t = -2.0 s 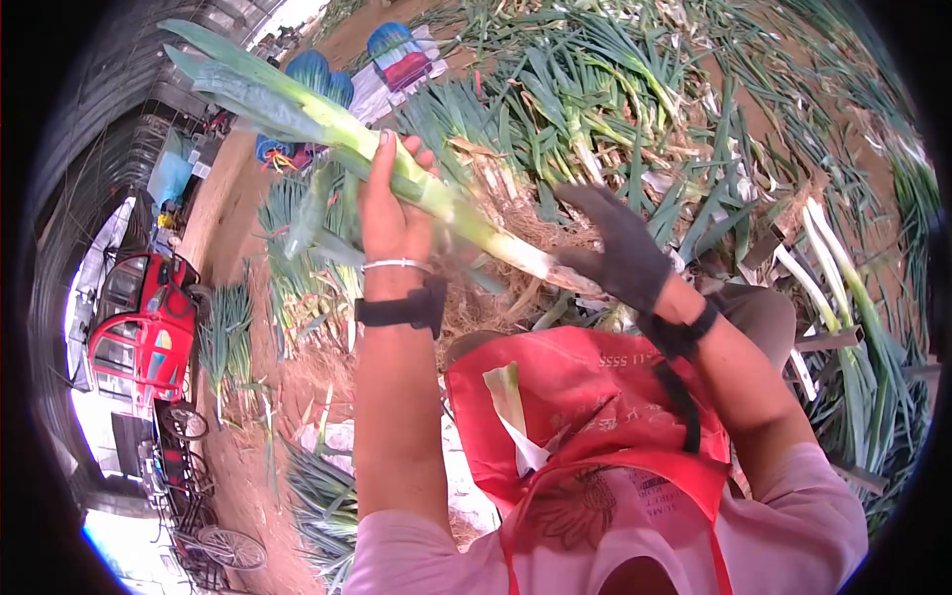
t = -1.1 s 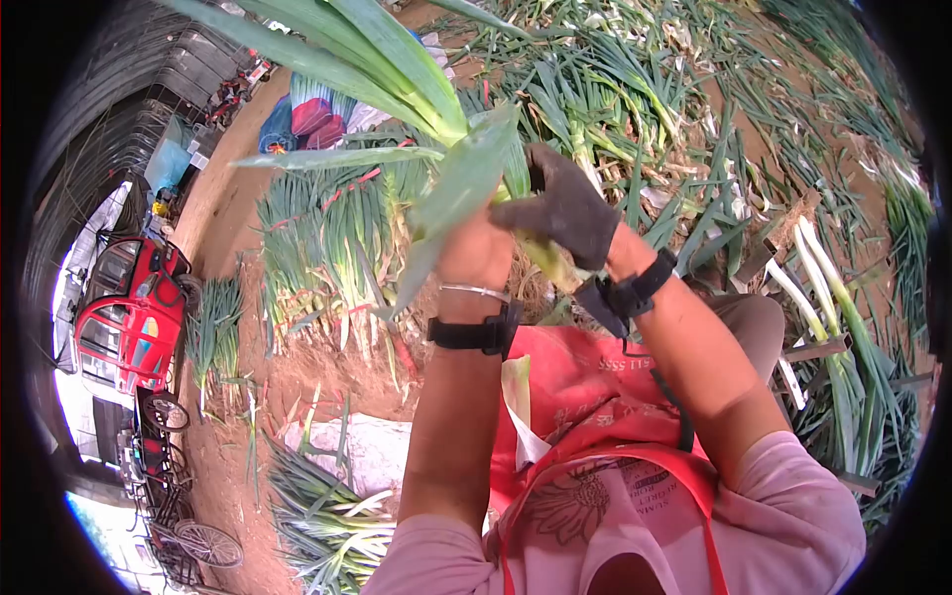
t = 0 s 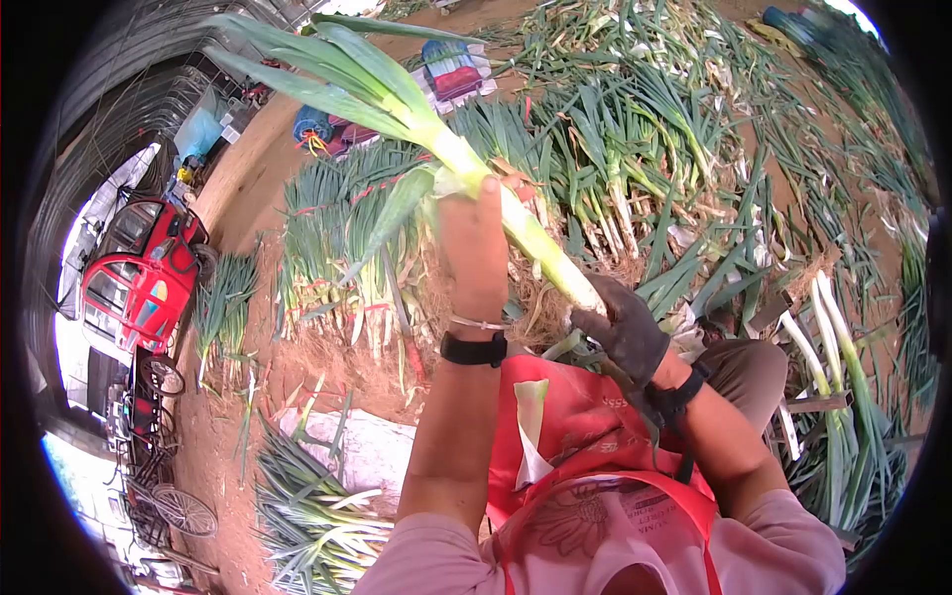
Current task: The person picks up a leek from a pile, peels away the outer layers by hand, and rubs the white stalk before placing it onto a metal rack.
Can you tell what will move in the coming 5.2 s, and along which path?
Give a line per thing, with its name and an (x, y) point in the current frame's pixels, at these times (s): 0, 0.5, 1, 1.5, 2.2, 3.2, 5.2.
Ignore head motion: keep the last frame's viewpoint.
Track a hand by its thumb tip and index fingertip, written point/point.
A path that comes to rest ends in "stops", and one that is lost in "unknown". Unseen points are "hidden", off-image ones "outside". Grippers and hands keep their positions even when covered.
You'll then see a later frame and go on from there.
long leek with green leaves: (479, 181) (543, 156) (590, 132) (619, 118) (554, 219) (501, 225) (531, 223)
left hand: (488, 178)/(501, 179) (551, 193)/(553, 211) (547, 226)/(531, 212) (588, 300)/(581, 258) (591, 224)/(569, 210) (555, 235)/(528, 226) (539, 220)/(534, 195)
right hand: (577, 318)/(578, 281) (616, 324)/(608, 293) (654, 305)/(643, 267) (676, 275)/(678, 229) (627, 267)/(630, 243) (592, 272)/(596, 259) (549, 223)/(551, 190)

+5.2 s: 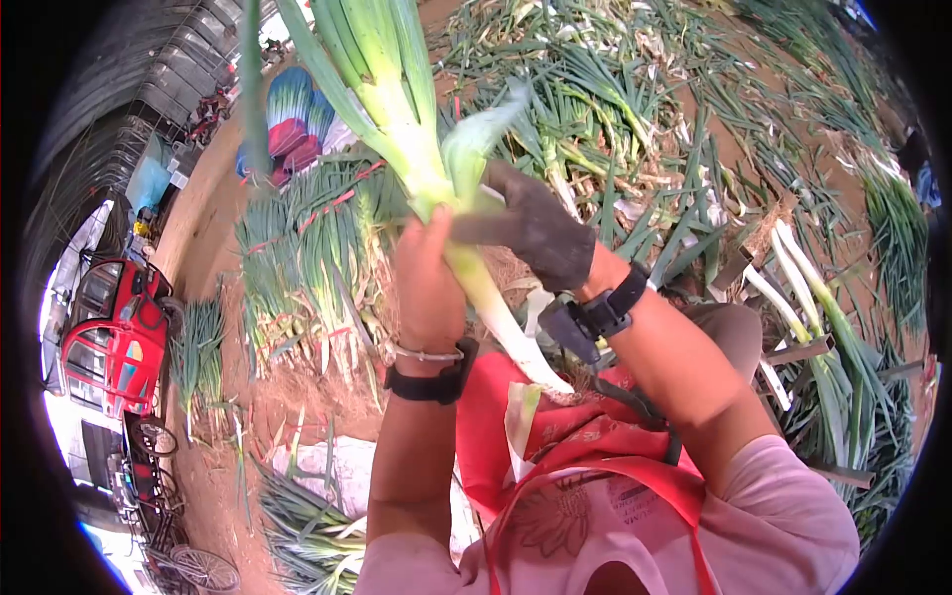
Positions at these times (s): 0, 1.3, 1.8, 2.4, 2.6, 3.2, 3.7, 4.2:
long leek with green leaves: (443, 231) (373, 244) (371, 260) (355, 337) (301, 317) (274, 266) (333, 207) (340, 135)
left hand: (452, 226)/(445, 201) (327, 175)/(342, 170) (311, 185)/(324, 188) (241, 261)/(248, 267) (197, 283)/(205, 284) (181, 251)/(194, 231) (247, 211)/(240, 170) (312, 201)/(313, 152)
right hand: (456, 229)/(459, 193) (412, 302)/(434, 271) (450, 334)/(464, 315) (656, 462)/(671, 444) (714, 445)/(724, 425) (491, 364)/(486, 323) (564, 356)/(554, 337) (591, 358)/(550, 373)

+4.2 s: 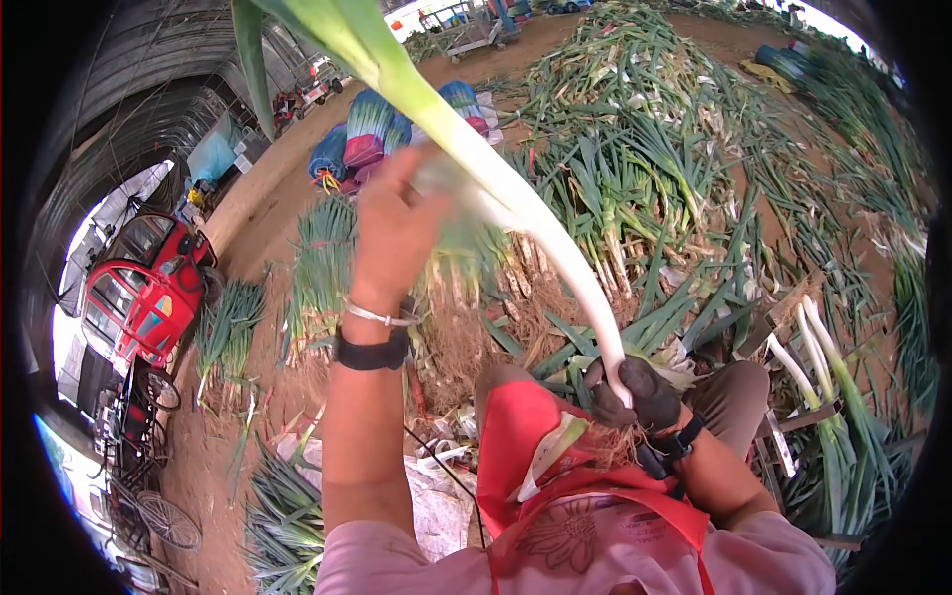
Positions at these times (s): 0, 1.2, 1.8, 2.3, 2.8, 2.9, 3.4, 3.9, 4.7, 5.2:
long leek with green leaves: (476, 156) (494, 203) (496, 224) (536, 215) (550, 212) (546, 209) (549, 214) (514, 220) (338, 297) (296, 398)
left hand: (446, 197)/(452, 162) (479, 161)/(451, 125) (488, 171)/(461, 138) (537, 172)/(508, 141) (540, 158)/(511, 136) (544, 161)/(514, 136) (553, 160)/(529, 143) (412, 115)/(386, 104) (223, 230)/(244, 211) (219, 362)/(227, 360)
right hand: (628, 366)/(592, 380) (531, 240)/(545, 221) (514, 243)/(538, 235) (543, 222)/(558, 217) (552, 217)/(559, 209) (553, 215)/(562, 209) (557, 217)/(569, 212) (636, 365)/(643, 365) (542, 349)/(546, 321) (485, 394)/(482, 374)

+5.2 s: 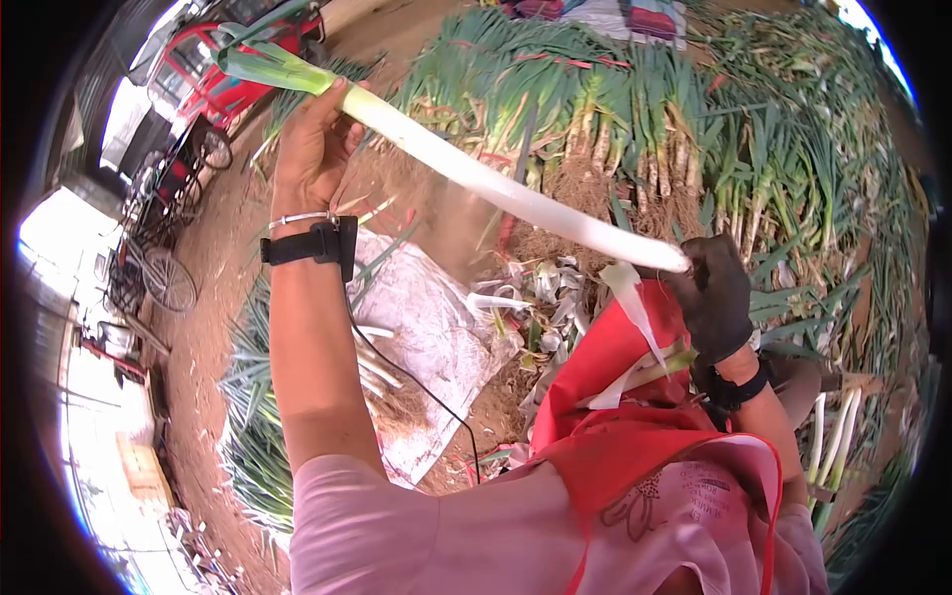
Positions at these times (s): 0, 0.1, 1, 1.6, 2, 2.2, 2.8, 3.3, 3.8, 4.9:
long leek with green leaves: (446, 161) (421, 175) (588, 117) (417, 165) (284, 297) (351, 309) hidden hidden hidden hidden
leek with a dry brown leaf: hidden hidden hidden hidden hidden hidden (690, 160) (715, 146) (711, 159) (711, 159)
left hand: (339, 80)/(347, 85) (316, 101)/(330, 101) (587, 0)/outside (277, 63)/(293, 63) (239, 236)/(237, 238) (353, 225)/(352, 232) (642, 220)/(644, 225) (656, 222)/(657, 226) (650, 225)/(651, 230) (665, 226)/(663, 230)
right hand: (673, 274)/(686, 252) (652, 284)/(662, 258) (636, 197)/(647, 185) (767, 357)/(768, 350) (770, 322)/(765, 305) (770, 311)/(771, 293) (680, 179)/(686, 180) (729, 179)/(725, 178) (660, 189)/(664, 190) (662, 203)/(665, 211)

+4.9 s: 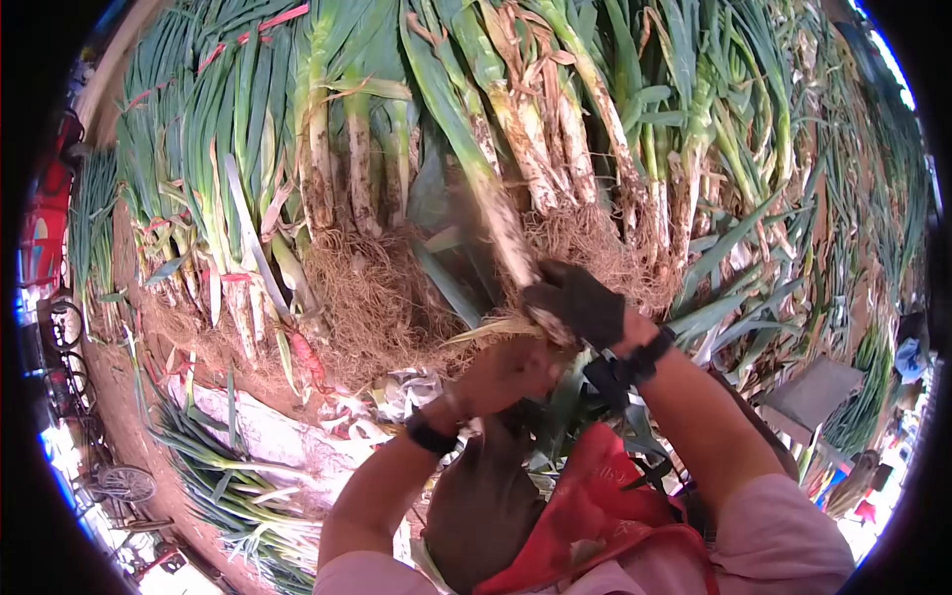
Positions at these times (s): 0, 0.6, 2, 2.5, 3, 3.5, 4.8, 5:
thick leek with broad leaves: (473, 164) (641, 501) outside outside (127, 417) outside hidden hidden
left hand: (543, 356)/(540, 348) (647, 547)/(666, 444) unknown
right hand: (525, 299)/(533, 291) (653, 556)/(666, 521) unknown

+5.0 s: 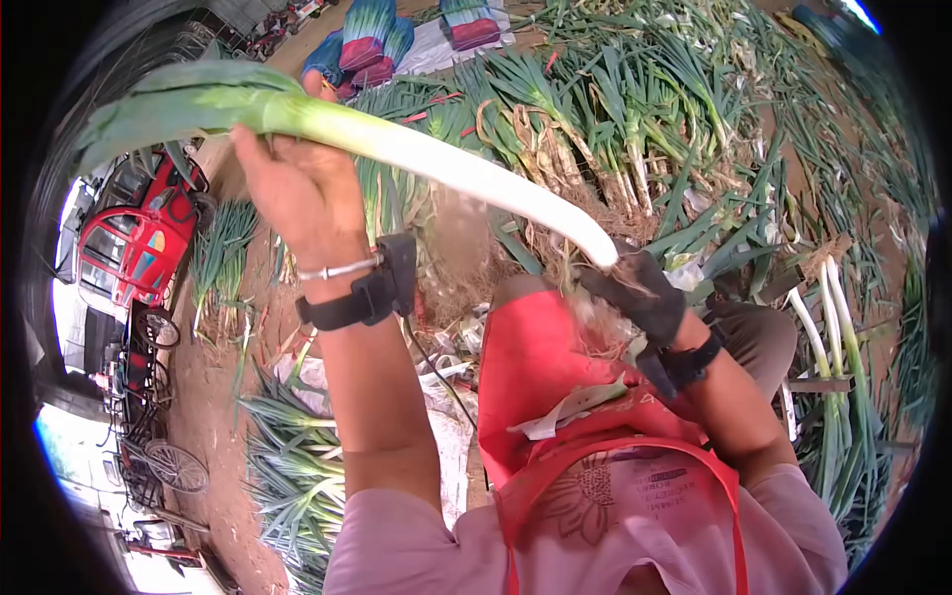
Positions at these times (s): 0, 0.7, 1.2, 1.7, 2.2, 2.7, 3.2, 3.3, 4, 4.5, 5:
thick leek with broad leaves: (409, 150) (423, 213) (415, 215) (407, 247) (436, 252) (398, 252) (389, 180) (406, 188) (476, 93) (904, 247) (850, 319)
left hand: (229, 124)/(270, 84) (348, 116)/(308, 129) (352, 133)/(311, 143) (289, 185)/(293, 176) (292, 197)/(322, 187) (251, 204)/(282, 201) (210, 157)/(235, 148) (276, 168)/(243, 157) outside (884, 258)/(914, 233) (773, 195)/(769, 180)
right hand: (584, 284)/(576, 250) (557, 281)/(560, 261) (531, 276)/(537, 272) (640, 293)/(641, 288) (593, 300)/(606, 276) (680, 364)/(677, 344) (616, 312)/(606, 309) (620, 318)/(605, 301) (774, 236)/(779, 213) (907, 256)/(915, 225) (917, 388)/(916, 374)

